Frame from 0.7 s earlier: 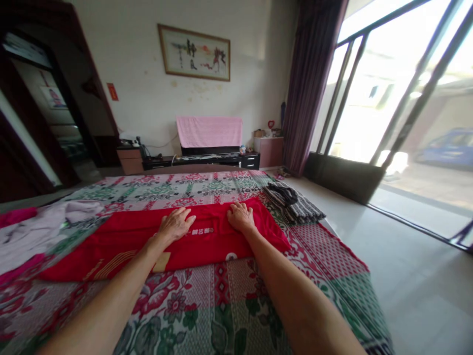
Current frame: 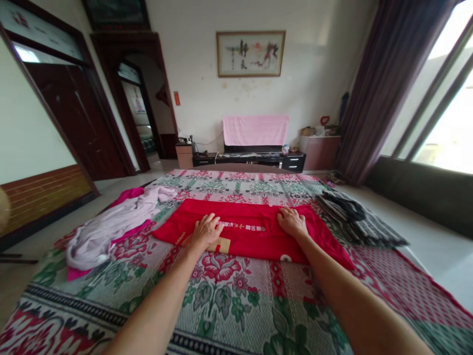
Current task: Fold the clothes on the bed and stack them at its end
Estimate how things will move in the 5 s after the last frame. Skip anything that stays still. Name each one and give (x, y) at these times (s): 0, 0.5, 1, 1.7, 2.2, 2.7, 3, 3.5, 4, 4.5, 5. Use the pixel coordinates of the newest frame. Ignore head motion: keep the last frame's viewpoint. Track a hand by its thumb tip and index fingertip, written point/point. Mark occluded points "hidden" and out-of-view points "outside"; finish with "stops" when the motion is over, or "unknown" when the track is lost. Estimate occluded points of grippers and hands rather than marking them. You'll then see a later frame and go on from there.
left hand: (221, 224)/(220, 218) (219, 223)/(218, 216) (167, 224)/(165, 228) (162, 226)/(163, 223) (167, 220)/(172, 216) (166, 217)/(170, 217) (169, 217)/(172, 216) (169, 219)/(170, 216) (170, 220)/(165, 220) (170, 220)/(164, 225) (164, 225)/(162, 231)
right hand: (279, 214)/(277, 211) (262, 220)/(257, 216) (259, 228)/(252, 229) (257, 228)/(253, 229) (258, 228)/(255, 230) (260, 228)/(257, 230) (260, 228)/(258, 230) (263, 222)/(255, 215) (258, 225)/(252, 220) (258, 224)/(251, 220) (216, 210)/(210, 208)

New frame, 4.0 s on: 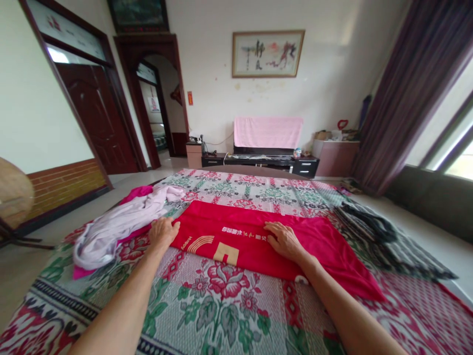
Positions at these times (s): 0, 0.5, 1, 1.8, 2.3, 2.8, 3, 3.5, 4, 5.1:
red T-shirt with gold and white print: (263, 242) (261, 240) (258, 242) (241, 232) (256, 238) (277, 246) (278, 245) (281, 245) (285, 244) (280, 243)
left hand: (177, 222)/(172, 221) (177, 223)/(170, 226) (171, 227)/(168, 233) (169, 230)/(170, 230) (187, 223)/(188, 221) (211, 248)/(211, 242) (205, 243)/(207, 243) (224, 244)/(227, 242) (221, 234)/(223, 236) (207, 248)/(199, 252)
right hand: (270, 236)/(262, 229) (270, 235)/(262, 229) (224, 215)/(218, 213) (198, 205)/(197, 202) (211, 194)/(208, 194) (234, 202)/(233, 204) (229, 207)/(230, 206) (237, 203)/(236, 196) (245, 209)/(245, 204) unknown

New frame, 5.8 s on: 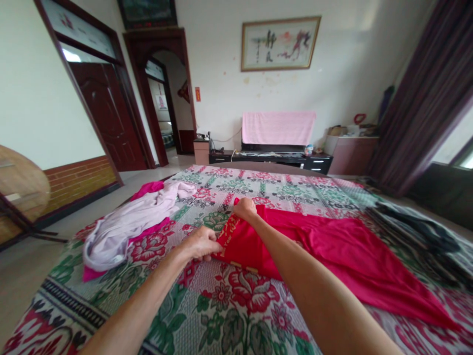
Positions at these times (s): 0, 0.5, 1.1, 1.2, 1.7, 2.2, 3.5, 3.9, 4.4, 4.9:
red T-shirt with gold and white print: (318, 249) (297, 246) (304, 249) stops
left hand: (219, 249)/(216, 248) (213, 230)/(211, 230) (284, 257)/(285, 257) (287, 261)/(289, 260) (296, 264)/(294, 261) (269, 247)/(258, 226) (272, 251)/(260, 227) (270, 250)/(259, 227) (264, 244)/(260, 228) (298, 276)/(300, 269)
right hand: (235, 209)/(237, 208) (234, 194)/(235, 199) (279, 206)/(282, 211) (281, 209)/(283, 213) (285, 211)/(282, 204) (274, 205)/(270, 208) (284, 219)/(278, 217) (291, 228)/(286, 223) (297, 244)/(289, 237) (307, 240)/(297, 234)

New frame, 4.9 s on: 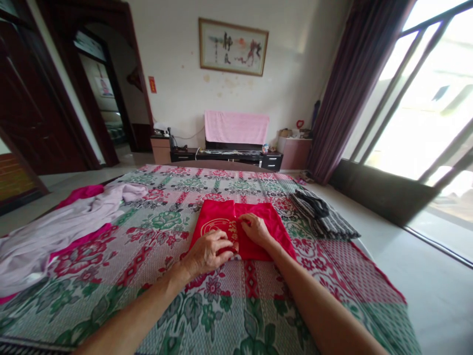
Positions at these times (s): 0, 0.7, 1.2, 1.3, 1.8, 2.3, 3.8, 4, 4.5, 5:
red T-shirt with gold and white print: (241, 231) (238, 231) (240, 231) (241, 232) (243, 231) (243, 231) (243, 231) (240, 231) (240, 232) (223, 229)
left hand: (231, 252)/(234, 246) (230, 254)/(235, 251) (232, 253)/(235, 251) (225, 241)/(229, 238) (210, 237)/(206, 220) (207, 214)/(209, 208) (203, 229)/(193, 233) (204, 239)/(192, 245) (200, 240)/(201, 235) (177, 210)/(179, 204)
right hand: (244, 223)/(237, 221) (235, 203)/(236, 209) (238, 203)/(238, 207) (239, 202)/(239, 202) (232, 228)/(230, 218) (231, 232)/(226, 223) (258, 207)/(254, 203) (240, 203)/(239, 202) (235, 206)/(236, 206) (232, 197)/(234, 195)

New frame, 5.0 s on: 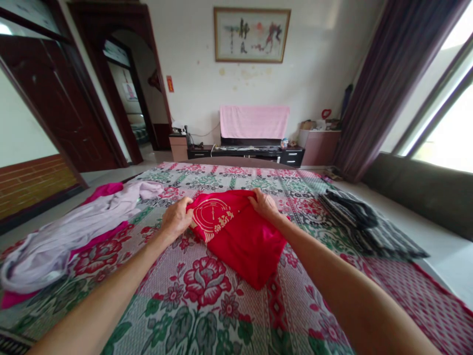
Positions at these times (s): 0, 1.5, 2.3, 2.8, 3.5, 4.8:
red T-shirt with gold and white print: (240, 233) (238, 226) (223, 209) (217, 213) (218, 212) (230, 227)
left hand: (190, 211)/(193, 204) (237, 254)/(247, 250) (205, 210)/(208, 206) (190, 212)/(192, 210) (191, 216)/(184, 219) (194, 213)/(199, 207)
right hand: (250, 198)/(252, 195) (290, 228)/(279, 226) (244, 184)/(241, 183) unknown

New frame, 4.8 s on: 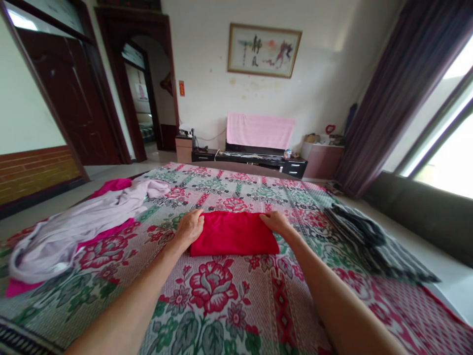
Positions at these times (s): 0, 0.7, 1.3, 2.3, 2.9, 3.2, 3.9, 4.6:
left hand: (201, 216)/(205, 210) (199, 218)/(200, 216) (197, 214)/(199, 207) (198, 215)/(199, 209) (197, 227)/(195, 221) (198, 230)/(194, 228) (198, 231)/(194, 236) (197, 221)/(198, 212)
right hand: (261, 215)/(262, 223) (259, 218)/(258, 220) (260, 213)/(259, 212) (260, 216)/(262, 210) (265, 230)/(266, 224) (264, 233)/(266, 228) (265, 231)/(264, 231) (266, 234)/(264, 236)

